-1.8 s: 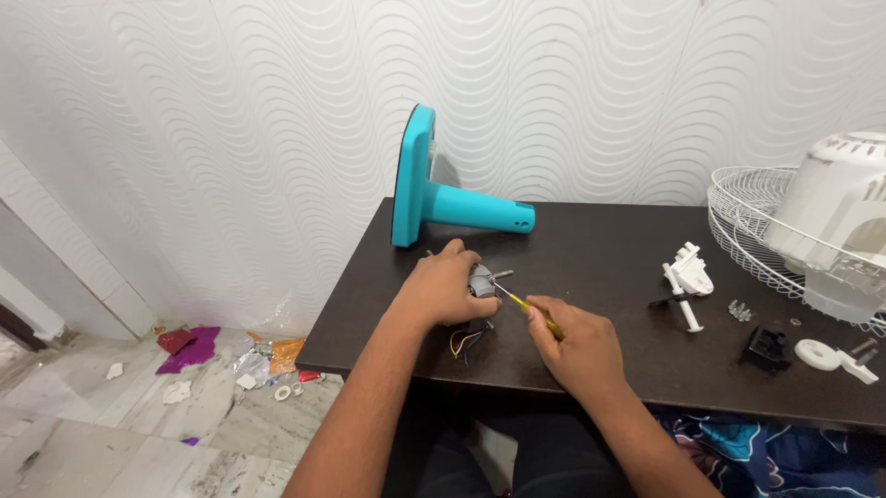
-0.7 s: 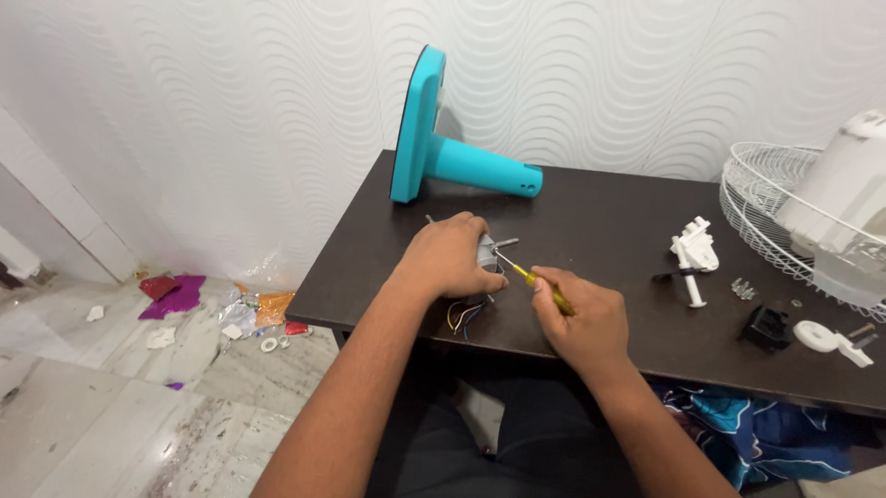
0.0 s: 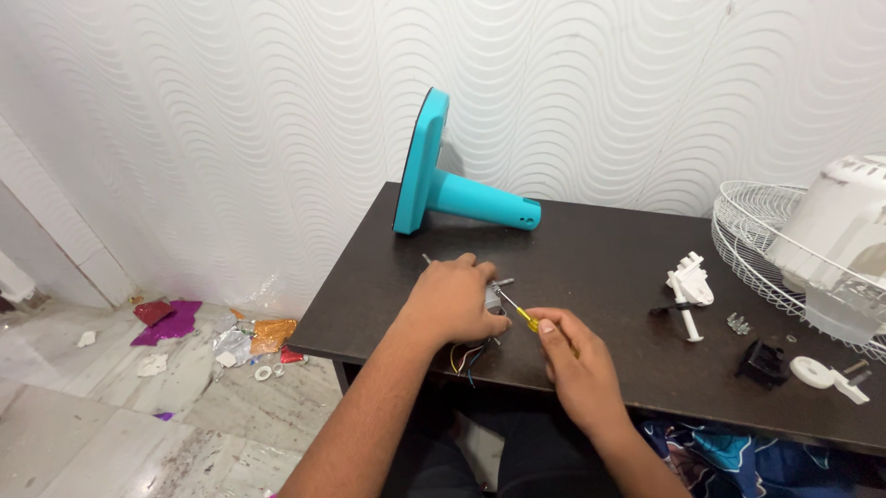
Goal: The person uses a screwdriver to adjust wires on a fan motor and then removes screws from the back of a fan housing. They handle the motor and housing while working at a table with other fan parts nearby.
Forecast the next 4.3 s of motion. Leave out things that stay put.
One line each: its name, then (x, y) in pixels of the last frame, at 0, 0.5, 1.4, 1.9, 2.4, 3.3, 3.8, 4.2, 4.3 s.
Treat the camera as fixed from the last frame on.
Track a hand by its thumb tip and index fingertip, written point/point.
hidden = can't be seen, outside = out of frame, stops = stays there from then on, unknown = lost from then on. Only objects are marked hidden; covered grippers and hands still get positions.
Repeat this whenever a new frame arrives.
yellow-handled screwdriver: (533, 324) (536, 321) (545, 328) (534, 322) (526, 309) (539, 380) (506, 369) (503, 364) (502, 360)
left hand: (502, 325)/(487, 277) (504, 325)/(502, 284) (511, 330)/(498, 269) (516, 328)/(486, 291) (518, 320)/(505, 278) (511, 311)/(492, 280) stops
right hand: (544, 321)/(522, 315) (542, 317)/(518, 331) (555, 324)/(535, 338) (540, 313)/(522, 334) (528, 305)/(522, 327) (531, 386)/(535, 360) (506, 370)/(513, 375) stops

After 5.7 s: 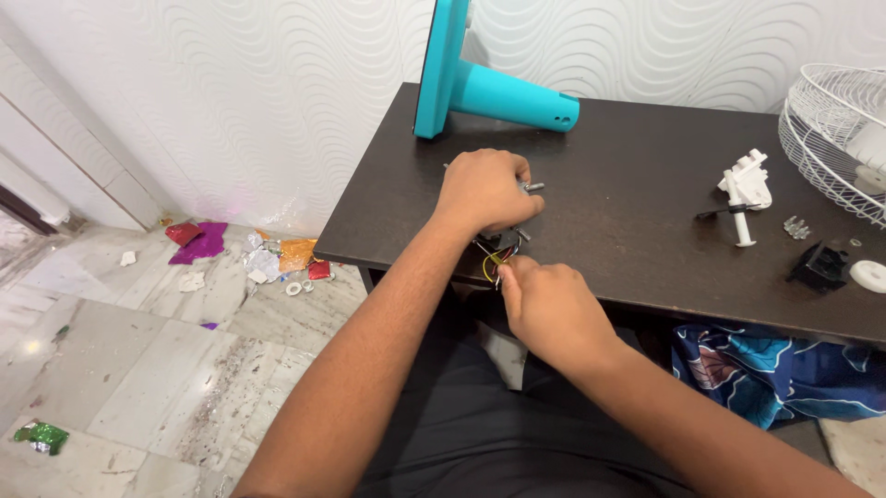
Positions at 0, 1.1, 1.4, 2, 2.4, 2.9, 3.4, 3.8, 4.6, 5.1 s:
yellow-handled screwdriver: (504, 264) (557, 238) (555, 239) (553, 240) (541, 244) (529, 244) (525, 236) (531, 240) (537, 239) (519, 243)
grey metal fan motor with wires: (500, 219) (481, 208) (475, 209) (474, 207) (479, 210) (486, 204) (486, 203) (491, 203) (495, 203) (495, 209)
left hand: (530, 205)/(519, 188) (513, 190)/(497, 183) (502, 191)/(490, 182) (497, 188)/(487, 180) (509, 199)/(496, 183) (514, 201)/(501, 184) (514, 202)/(501, 186) (520, 203)/(506, 183) (514, 249)/(474, 160) (505, 245)/(475, 169)
right hand: (499, 266)/(514, 276) (564, 239)/(562, 230) (564, 239)/(559, 230) (563, 234)/(552, 229) (555, 237)/(526, 238) (536, 255)/(526, 247) (531, 256)/(532, 238) (540, 256)/(536, 238) (540, 249)/(539, 211) (533, 250)/(523, 234)

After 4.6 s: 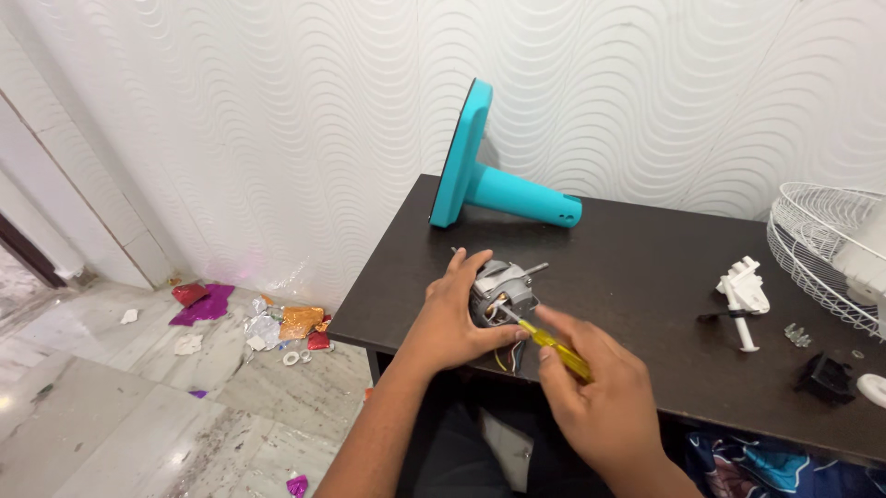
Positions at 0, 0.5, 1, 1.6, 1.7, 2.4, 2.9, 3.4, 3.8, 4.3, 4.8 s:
yellow-handled screwdriver: (544, 340) (526, 340) (523, 332) (527, 353) (529, 353) (519, 329) (520, 321) (532, 316) (556, 327) (566, 327) (575, 325)
left hand: (519, 342)/(483, 253) (511, 338)/(484, 262) (511, 336)/(484, 259) (508, 347)/(482, 265) (509, 345)/(483, 264) (511, 340)/(484, 267) (508, 342)/(487, 267) (517, 335)/(481, 259) (527, 332)/(480, 255) (478, 313)/(441, 276) (467, 311)/(438, 277)
right hand: (547, 350)/(547, 313) (539, 348)/(530, 330) (545, 338)/(527, 333) (549, 346)/(521, 353) (551, 346)/(519, 352) (533, 333)/(520, 335) (526, 327)/(525, 321) (548, 330)/(537, 311) (561, 335)/(541, 305) (581, 338)/(565, 318) (589, 332)/(575, 317)

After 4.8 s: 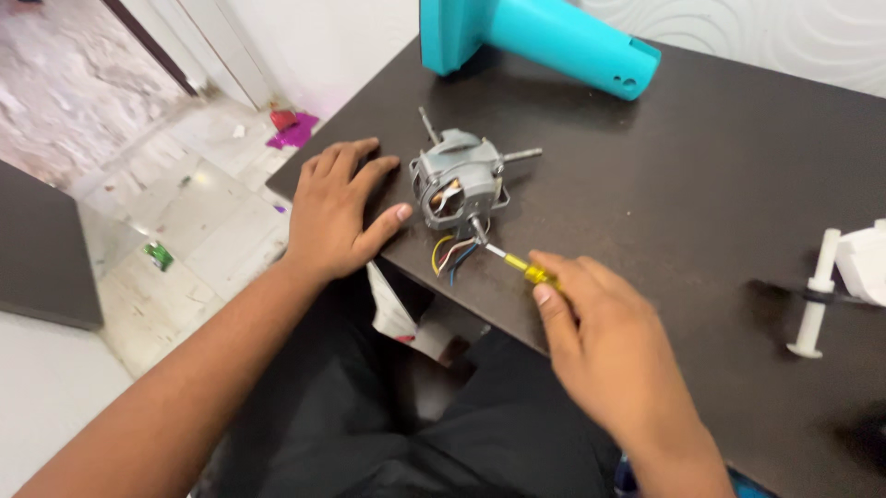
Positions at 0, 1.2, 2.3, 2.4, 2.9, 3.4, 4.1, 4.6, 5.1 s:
yellow-handled screwdriver: (530, 270) (565, 249) (547, 245) (551, 243) (560, 234) (575, 228) (582, 231) (572, 237) (548, 236)
grey metal fan motor with wires: (458, 180) (458, 180) (458, 180) (458, 180) (458, 198) (456, 195) (470, 202) (480, 197) (479, 199)
left hand: (408, 213)/(389, 159) (394, 319)/(390, 309) (428, 108)/(439, 115) (428, 121)/(440, 130) (402, 104)/(401, 145) (387, 100)/(411, 147) (453, 182)/(453, 158) (471, 232)/(426, 213) (451, 182)/(435, 146)
right hand: (543, 287)/(538, 258) (591, 257)/(570, 243) (538, 288)/(536, 262) (530, 277)/(543, 250) (540, 238)/(561, 236) (550, 226)/(565, 215) (550, 242)/(573, 215) (525, 261)/(560, 216) (463, 318)/(535, 237)

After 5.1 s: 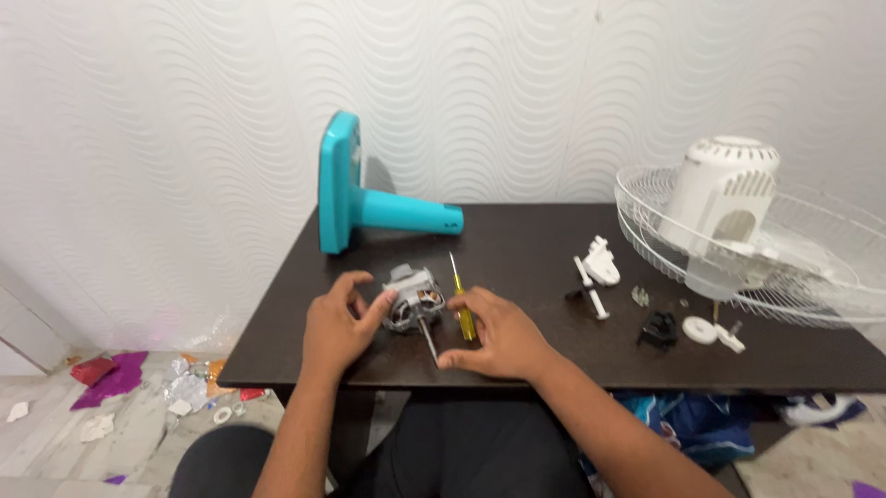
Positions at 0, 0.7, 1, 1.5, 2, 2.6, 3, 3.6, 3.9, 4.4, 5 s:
yellow-handled screwdriver: (461, 300) (473, 290) (494, 280) (492, 279) (493, 279) (497, 274) (503, 280) (500, 278) (496, 277) stops
left hand: (390, 296)/(368, 281) (394, 302)/(376, 275) (359, 284)/(346, 271) (388, 311)/(372, 278) (389, 311)/(371, 278) (370, 296)/(369, 279) stops
right hand: (439, 367)/(452, 307) (469, 325)/(459, 299) (478, 302)/(479, 295) (476, 285)/(482, 306) (466, 296)/(476, 297) (479, 289)/(485, 294) (486, 282)/(486, 295) (484, 287)/(489, 296) (478, 283)/(481, 292) (482, 273)/(485, 300) (475, 284)/(480, 297)

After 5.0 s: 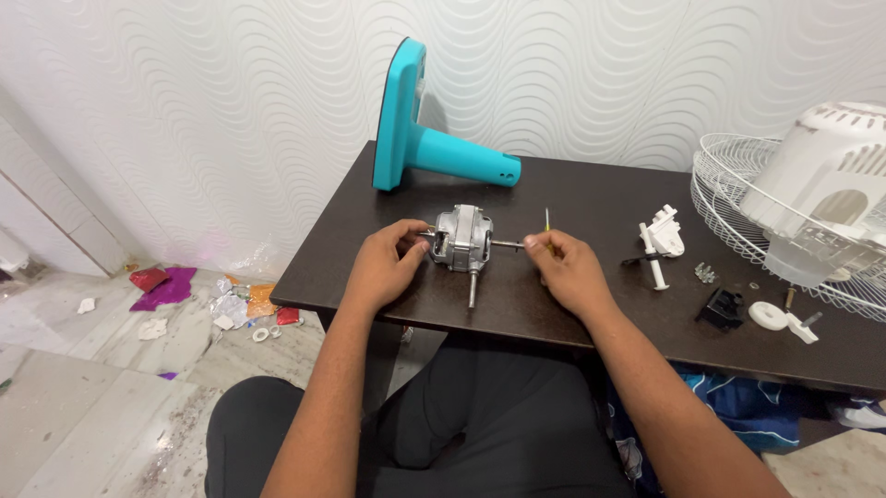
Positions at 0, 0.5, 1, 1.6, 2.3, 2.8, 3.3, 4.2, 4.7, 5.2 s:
left hand: (424, 245)/(425, 227) (425, 246)/(425, 226) (425, 246)/(426, 226) (425, 246)/(425, 227) (422, 246)/(423, 227) (422, 248)/(423, 227) (421, 249)/(415, 211) (421, 247)/(419, 220) stops
right hand: (529, 242)/(531, 256) (529, 244)/(533, 254) (526, 247)/(523, 258) (522, 253)/(521, 253) (520, 255)/(520, 256) (523, 246)/(523, 266) (519, 250)/(520, 258) (516, 260)/(517, 253) (516, 259)/(516, 259) (520, 252)/(515, 256)

